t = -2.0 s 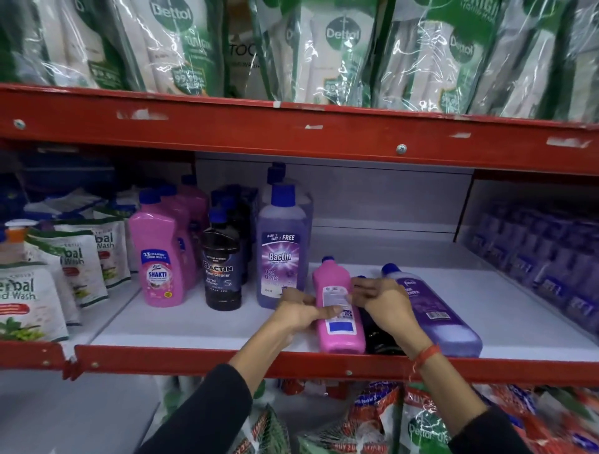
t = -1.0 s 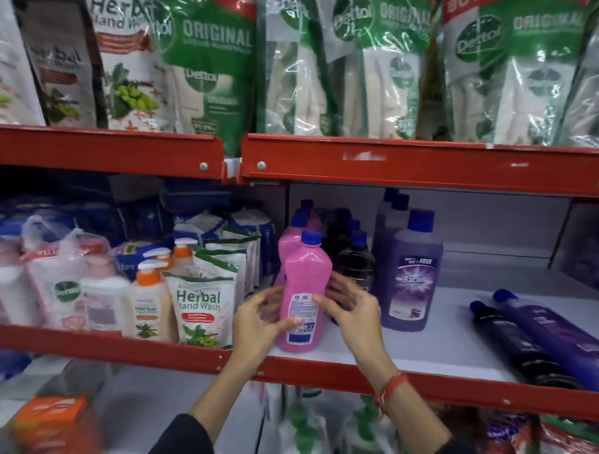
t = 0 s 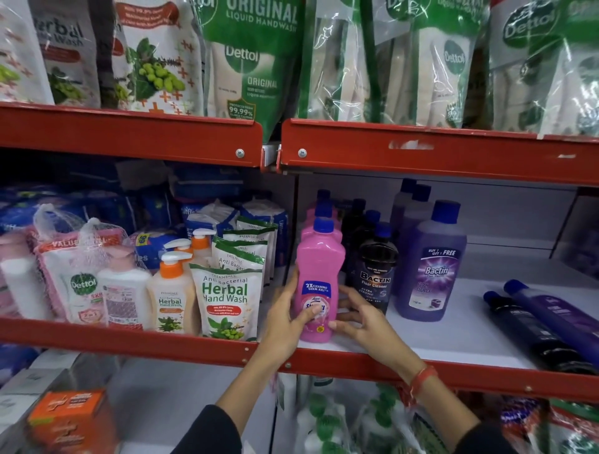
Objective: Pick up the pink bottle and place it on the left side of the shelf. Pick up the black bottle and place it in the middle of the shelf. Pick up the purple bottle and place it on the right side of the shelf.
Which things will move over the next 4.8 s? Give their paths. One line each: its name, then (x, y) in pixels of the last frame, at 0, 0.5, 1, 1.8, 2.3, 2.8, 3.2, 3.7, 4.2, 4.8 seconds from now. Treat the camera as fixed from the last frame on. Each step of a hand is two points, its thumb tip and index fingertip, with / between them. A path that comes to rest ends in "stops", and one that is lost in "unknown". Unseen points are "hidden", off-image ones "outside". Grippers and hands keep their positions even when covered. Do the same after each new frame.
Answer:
black Bactin bottle with blue cap: (533, 335) (533, 335) (533, 335) (465, 299) (404, 295) (397, 297) (388, 289) stops
purple Bactin bottle with blue cap: (562, 323) (562, 323) (562, 323) (562, 323) (562, 323) (562, 323) (562, 323) (562, 323) (560, 333) (495, 285)
left hand: (321, 306)/(297, 265) (332, 297)/(316, 270) (489, 328)/(491, 325) (457, 320)/(442, 281) (384, 296)/(386, 286) (394, 321)/(374, 279) (386, 313)/(365, 269) (478, 306)/(482, 300) (551, 307)/(542, 325) (504, 300)/(488, 266)
right hand: (327, 324)/(328, 286) (360, 313)/(361, 286) (546, 329)/(527, 318) (473, 310)/(477, 280) (412, 306)/(421, 291) (405, 321)/(400, 291) (400, 311)/(409, 274) (515, 300)/(507, 291) (574, 311)/(567, 323) (524, 294)/(526, 271)

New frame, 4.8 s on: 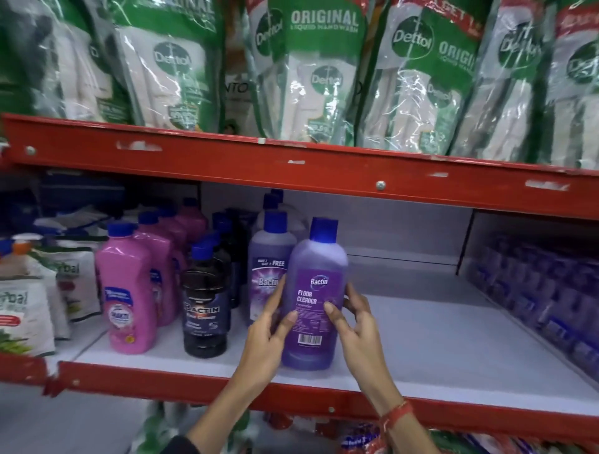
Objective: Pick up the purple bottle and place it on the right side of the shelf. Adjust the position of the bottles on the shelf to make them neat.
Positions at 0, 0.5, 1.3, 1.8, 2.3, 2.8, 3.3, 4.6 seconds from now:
pink Shakti bottle with blue cap: (126, 290) (126, 290) (126, 290) (126, 290) (118, 295) (105, 300) stops
black Bactin bottle with blue cap: (204, 302) (204, 302) (204, 302) (204, 302) (204, 302) (204, 302) (197, 303) (176, 317)
purple Bactin bottle with blue cap: (314, 298) (298, 305) (278, 294) stops
left hand: (300, 313)/(291, 277) (275, 315)/(281, 311) (277, 319)/(251, 283) (32, 312)/(87, 291) outside/(86, 273) outside/(63, 280) (144, 319)/(152, 283) (123, 341)/(142, 284)
right hand: (328, 306)/(337, 283) (315, 316)/(303, 317) (291, 326)/(305, 289) (142, 322)/(154, 292) (86, 298)/(122, 267) (87, 312)/(119, 277) (173, 313)/(206, 276) (182, 334)/(199, 289)

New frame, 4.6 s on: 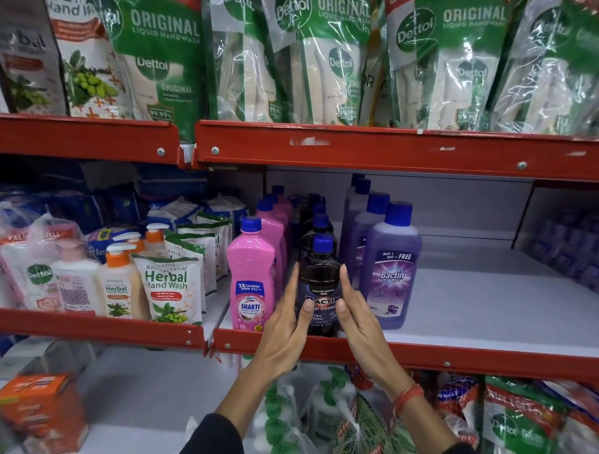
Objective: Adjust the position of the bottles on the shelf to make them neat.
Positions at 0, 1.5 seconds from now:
purple Bactin bottle with blue cap: (389, 269) (395, 280)
left hand: (315, 304)/(298, 261) (401, 304)/(366, 266)
right hand: (335, 301)/(339, 264) (415, 299)/(436, 263)

